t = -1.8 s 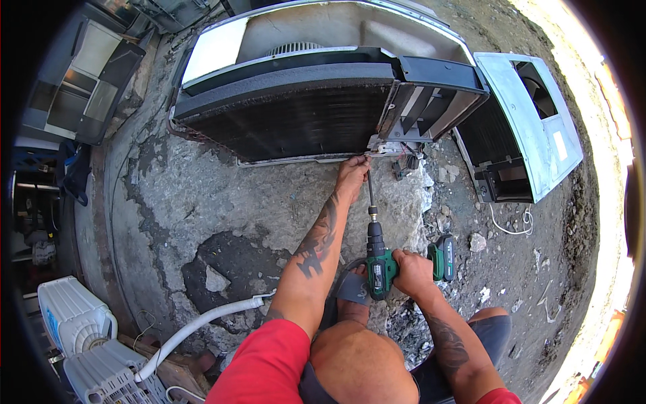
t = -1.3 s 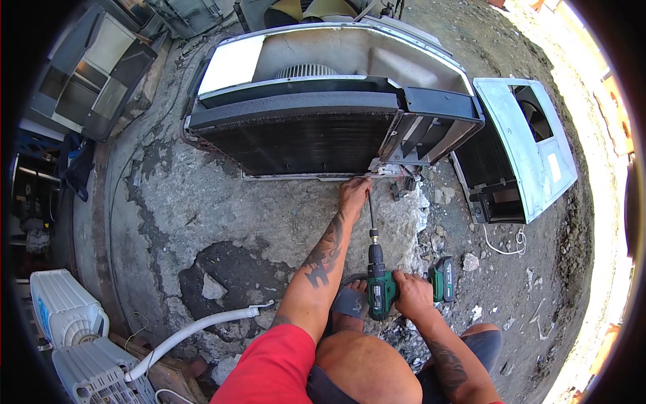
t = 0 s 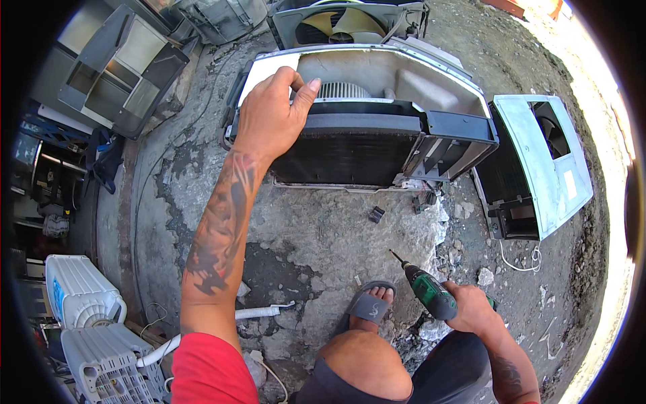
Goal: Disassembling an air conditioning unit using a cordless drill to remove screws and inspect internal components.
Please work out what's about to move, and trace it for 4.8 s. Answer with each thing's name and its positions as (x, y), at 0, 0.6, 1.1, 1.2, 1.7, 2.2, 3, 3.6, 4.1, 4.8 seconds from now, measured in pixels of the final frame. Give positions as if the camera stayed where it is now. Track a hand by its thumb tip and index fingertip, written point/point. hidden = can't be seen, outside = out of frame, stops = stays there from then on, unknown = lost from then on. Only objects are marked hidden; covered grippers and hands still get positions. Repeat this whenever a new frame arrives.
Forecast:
green cordless drill: (430, 293) (423, 274) (397, 270) (400, 264) (384, 267) (316, 280) (128, 236) (147, 140) (153, 130) (166, 130)
left hand: (324, 84)/(301, 92) (318, 100)/(309, 96) (312, 108)/(306, 103) (314, 110)/(309, 104) (317, 113)/(311, 108) (324, 114)/(312, 114) (214, 156)/(212, 168) (243, 142)/(239, 143) (256, 134)/(249, 133) (262, 110)/(279, 123)
right hand: (443, 311)/(443, 290) (429, 291)/(431, 279) (404, 284)/(410, 279) (408, 279)/(412, 273) (388, 284)/(394, 281) (300, 294)/(328, 293) (118, 214)/(131, 211) (145, 129)/(158, 126) (153, 118)/(166, 114) (163, 116)/(175, 114)

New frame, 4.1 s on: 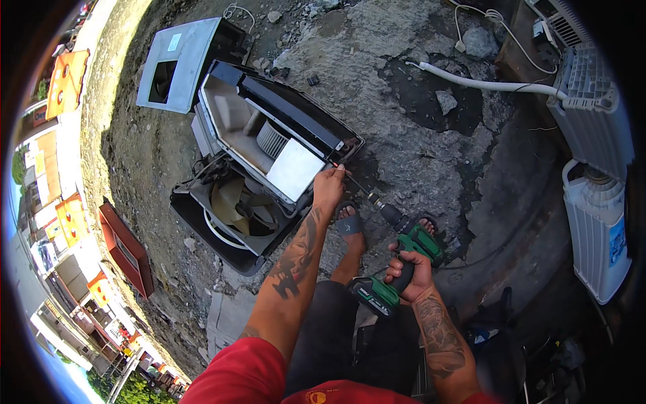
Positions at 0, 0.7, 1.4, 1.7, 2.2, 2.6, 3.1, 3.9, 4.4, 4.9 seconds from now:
green cordless drill: (415, 242) (406, 236) (407, 237) (413, 235) (433, 254) (421, 245) (406, 214) (399, 204) stops
left hand: (342, 165)/(349, 175) (321, 164)/(318, 149) (328, 165)/(330, 153) (326, 161)/(327, 161) (326, 154)/(325, 153) (338, 182)/(333, 185) (359, 163)/(366, 164) (353, 156)/(358, 158) stops
right hand: (406, 252)/(394, 246) (399, 250)/(390, 243) (398, 253)/(391, 247) (403, 251)/(393, 244) (421, 272)/(411, 262) (409, 259)/(400, 251) (396, 221)/(390, 215) (389, 211)/(382, 206) stops

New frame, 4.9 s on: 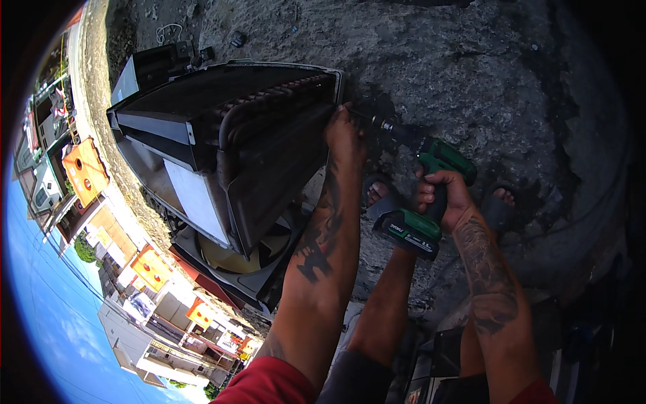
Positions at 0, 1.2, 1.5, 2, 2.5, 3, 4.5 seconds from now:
green cordless drill: (442, 161) (489, 171) (459, 150) (459, 149) (459, 146) (477, 161) (467, 176)
left hand: (342, 106)/(352, 103) (355, 103)/(366, 105) (340, 102)/(349, 96) (336, 101)/(346, 96) (336, 103)/(346, 96) (349, 100)/(360, 98) (340, 113)/(344, 107)
right hand: (431, 177)/(422, 172) (476, 195)/(459, 186) (445, 173)/(430, 167) (443, 171)/(430, 165) (444, 170)/(431, 165) (463, 184)/(447, 175) (454, 196)/(440, 189)

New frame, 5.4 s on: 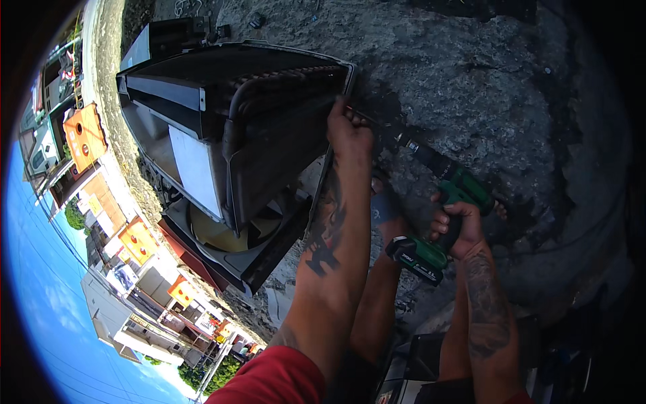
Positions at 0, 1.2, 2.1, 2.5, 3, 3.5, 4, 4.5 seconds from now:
green cordless drill: (462, 191) (476, 242) (472, 244) (480, 247) (502, 223) (431, 159) (431, 161) (501, 285)
small dark screws: hidden hidden hidden hidden (338, 174) (399, 257) (403, 250) (377, 194)
left hand: (341, 98)/(346, 96) (301, 136)/(305, 120) (280, 142)/(288, 124) (274, 141)/(285, 129) (323, 168)/(340, 162) (384, 237)/(398, 249) (390, 228)/(403, 241) (358, 176)/(376, 173)
right hand: (450, 207)/(436, 198) (461, 280)/(438, 261) (454, 281)/(438, 264) (462, 283)/(443, 265) (478, 253)/(471, 229) (419, 187)/(425, 180) (418, 190)/(424, 184) (479, 290)/(483, 278)

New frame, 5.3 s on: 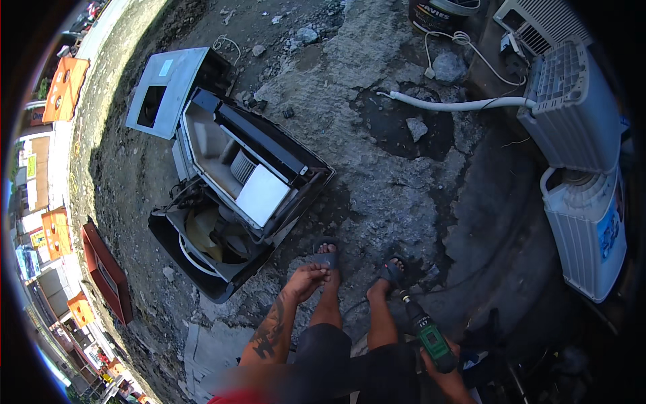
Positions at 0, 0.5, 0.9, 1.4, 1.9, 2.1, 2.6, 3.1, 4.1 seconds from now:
green cordless drill: (432, 340) (468, 321) (468, 284) (486, 287) (477, 281) (495, 280) (485, 260) (384, 283) (361, 274)
left hand: (324, 268)/(328, 268) (363, 205)/(367, 209) (454, 97)/(455, 96) (501, 83)/(501, 83) (488, 84)/(490, 73) (457, 143)/(449, 135) (331, 259)/(328, 264) (329, 313)/(318, 304) (313, 316)/(307, 312)
right hand: (426, 350)/(431, 340) (455, 337)/(472, 337) (463, 266)/(469, 269) (447, 177)/(446, 174) (458, 224)/(458, 222) (488, 295)/(493, 293) (491, 276)/(502, 263) (399, 290)/(396, 273) (375, 280)/(362, 258)

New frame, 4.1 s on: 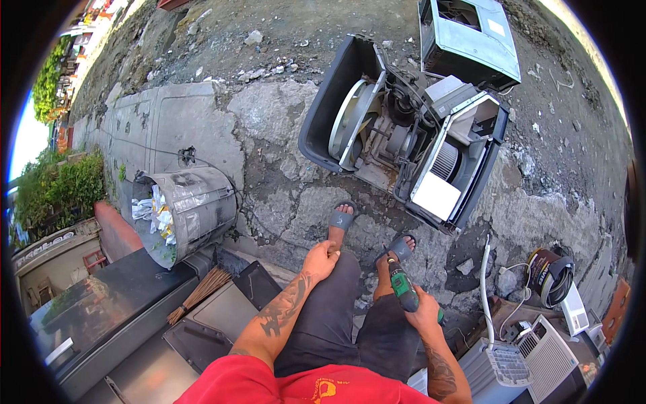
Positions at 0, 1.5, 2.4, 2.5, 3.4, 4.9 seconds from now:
green cordless drill: (403, 289) (393, 212) (396, 209) (396, 208) (398, 204) (395, 190)
right hand: (406, 302)/(413, 286) (389, 221)/(387, 222) (394, 223)/(390, 222) (393, 222)/(389, 221) (382, 216)/(393, 216) (375, 221)/(380, 219)

